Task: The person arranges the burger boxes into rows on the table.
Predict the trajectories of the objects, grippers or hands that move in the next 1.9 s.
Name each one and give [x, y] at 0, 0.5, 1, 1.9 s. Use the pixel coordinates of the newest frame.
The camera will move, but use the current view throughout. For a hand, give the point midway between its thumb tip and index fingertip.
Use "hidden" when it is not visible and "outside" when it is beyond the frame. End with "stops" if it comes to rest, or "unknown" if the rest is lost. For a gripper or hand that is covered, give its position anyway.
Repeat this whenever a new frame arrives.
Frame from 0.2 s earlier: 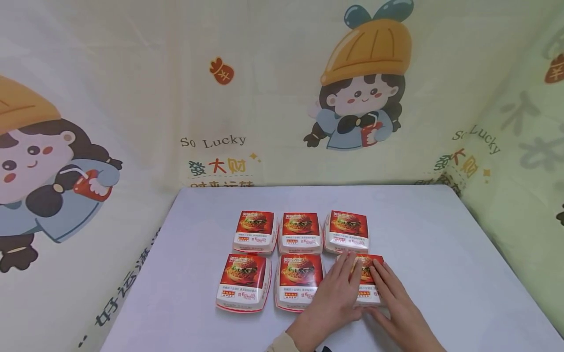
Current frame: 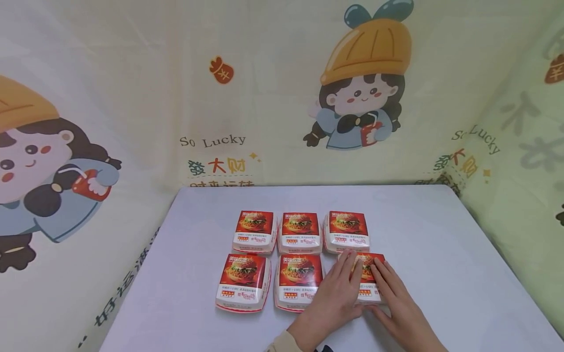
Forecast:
left hand: [366, 288] [360, 290] [355, 292] [352, 295]
right hand: [371, 291] [364, 292] [360, 292] [359, 296]

